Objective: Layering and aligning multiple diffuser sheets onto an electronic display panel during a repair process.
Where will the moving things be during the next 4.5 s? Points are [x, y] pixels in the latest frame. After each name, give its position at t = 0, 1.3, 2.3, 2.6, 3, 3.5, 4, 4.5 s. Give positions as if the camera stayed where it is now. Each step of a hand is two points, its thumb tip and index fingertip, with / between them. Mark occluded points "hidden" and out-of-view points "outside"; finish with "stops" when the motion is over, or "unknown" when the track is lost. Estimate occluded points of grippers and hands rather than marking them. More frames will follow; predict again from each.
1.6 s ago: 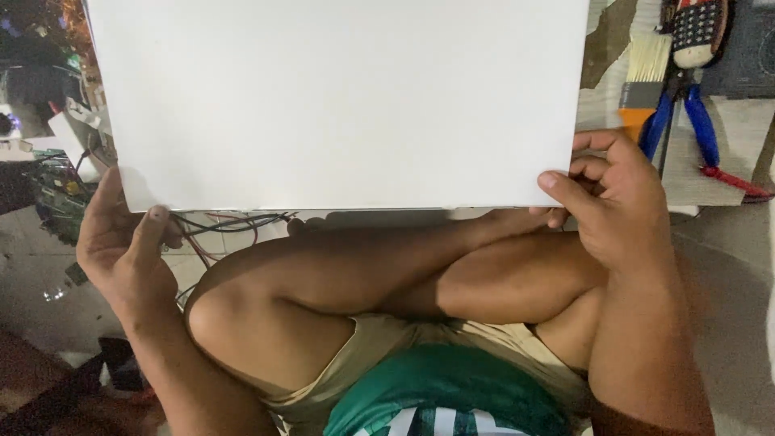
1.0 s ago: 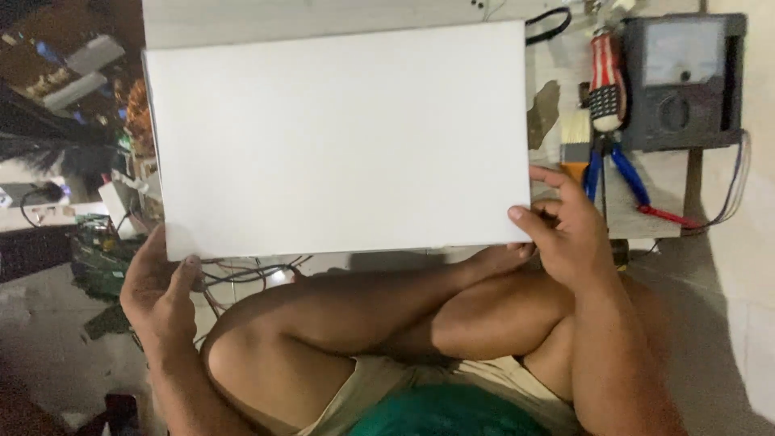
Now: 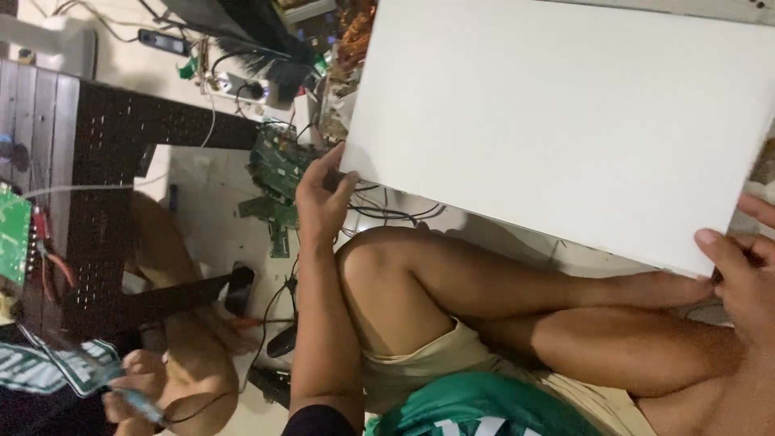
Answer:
white translucent diffuser sheet: [551, 121] [555, 132] [549, 132] [545, 121] [530, 106] [527, 125] [747, 295] outside
left hand: [353, 178]/[342, 148] [349, 171]/[344, 147] [350, 167]/[348, 150] [348, 159]/[340, 146] [339, 145]/[328, 135] [339, 136]/[334, 106] outside [430, 199]/[461, 155]
right hand: [710, 241]/[739, 195] [705, 250]/[731, 222] [698, 247]/[734, 215] [705, 233]/[727, 204] [709, 209]/[731, 187] [733, 221]/[748, 192] outside outside

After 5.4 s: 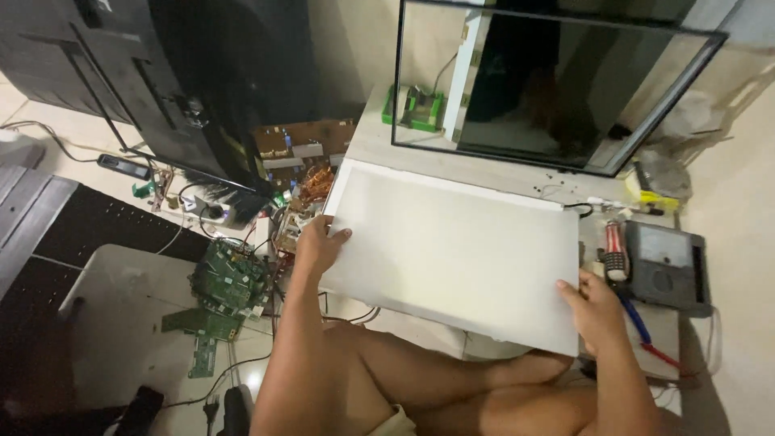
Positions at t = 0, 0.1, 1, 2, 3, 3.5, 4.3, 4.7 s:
white translucent diffuser sheet: [451, 257] [452, 250] [451, 254] [446, 240] [452, 277] [444, 274] [457, 266] [466, 236]
left hand: [346, 233]/[333, 222] [343, 234]/[330, 222] [344, 234]/[330, 217] [330, 228]/[326, 206] [312, 230]/[308, 219] [314, 225]/[324, 223] [313, 235]/[308, 223] [321, 227]/[318, 219]
right hand: [559, 284]/[570, 273] [561, 289]/[574, 272] [555, 283]/[569, 267] [559, 283]/[571, 263] [589, 290]/[593, 277] [578, 296]/[568, 267] [607, 296]/[617, 284] [590, 281]/[597, 276]

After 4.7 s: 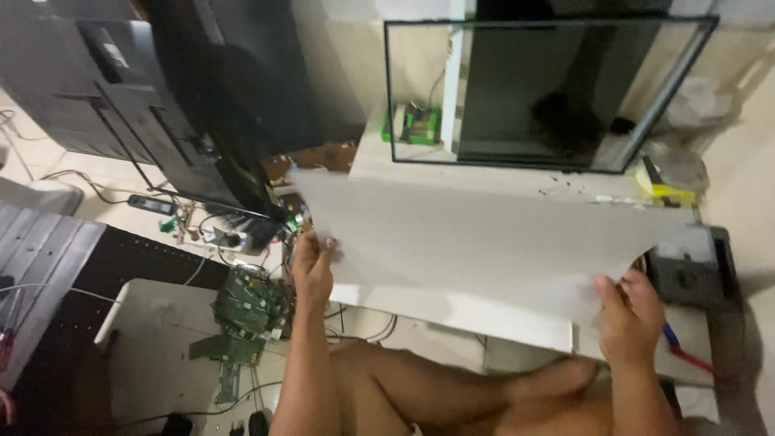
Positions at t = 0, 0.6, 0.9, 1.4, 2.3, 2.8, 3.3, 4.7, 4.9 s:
white translucent diffuser sheet: [472, 245] [463, 257] [465, 259] [463, 259] [446, 258] [445, 260] [442, 263] [438, 260] [434, 256]
left hand: [331, 244]/[328, 237] [340, 250]/[332, 238] [342, 254]/[333, 238] [348, 254]/[332, 231] [348, 259]/[328, 239] [347, 262]/[328, 240] [346, 264]/[326, 242] [328, 260]/[321, 230] [329, 259]/[323, 229]
right hand: [604, 285]/[611, 279] [574, 287]/[588, 270] [574, 297]/[597, 279] [574, 297]/[597, 273] [564, 295]/[579, 274] [563, 298]/[581, 277] [561, 298]/[578, 277] [554, 334]/[573, 311] [552, 331]/[570, 314]

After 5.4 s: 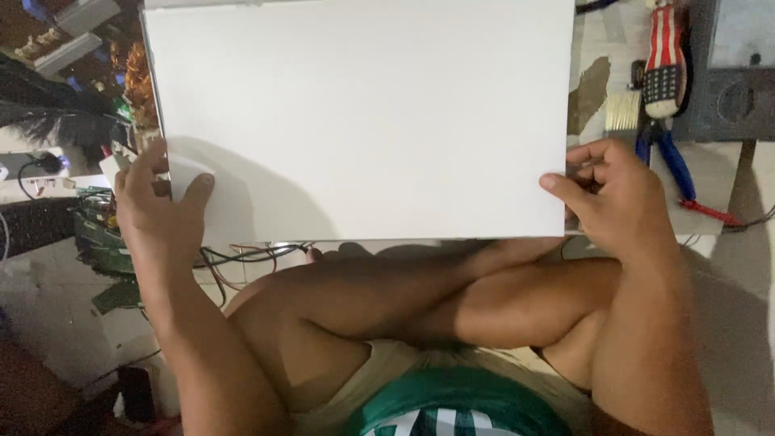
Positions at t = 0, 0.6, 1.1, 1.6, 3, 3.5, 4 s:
white translucent diffuser sheet: [363, 119] [367, 126] [390, 131] [389, 130] [396, 135] [386, 124] [386, 123]
left hand: [202, 182]/[158, 146] [207, 189]/[167, 154] [212, 186]/[175, 154] [195, 179]/[168, 154] [212, 187]/[176, 152] [199, 223]/[181, 191] [200, 231]/[181, 196]
right hand: [546, 186]/[570, 163] [546, 188]/[568, 159] [552, 191]/[580, 162] [556, 189]/[586, 166] [558, 192]/[586, 167] [575, 168]/[597, 145] [575, 165]/[599, 141]

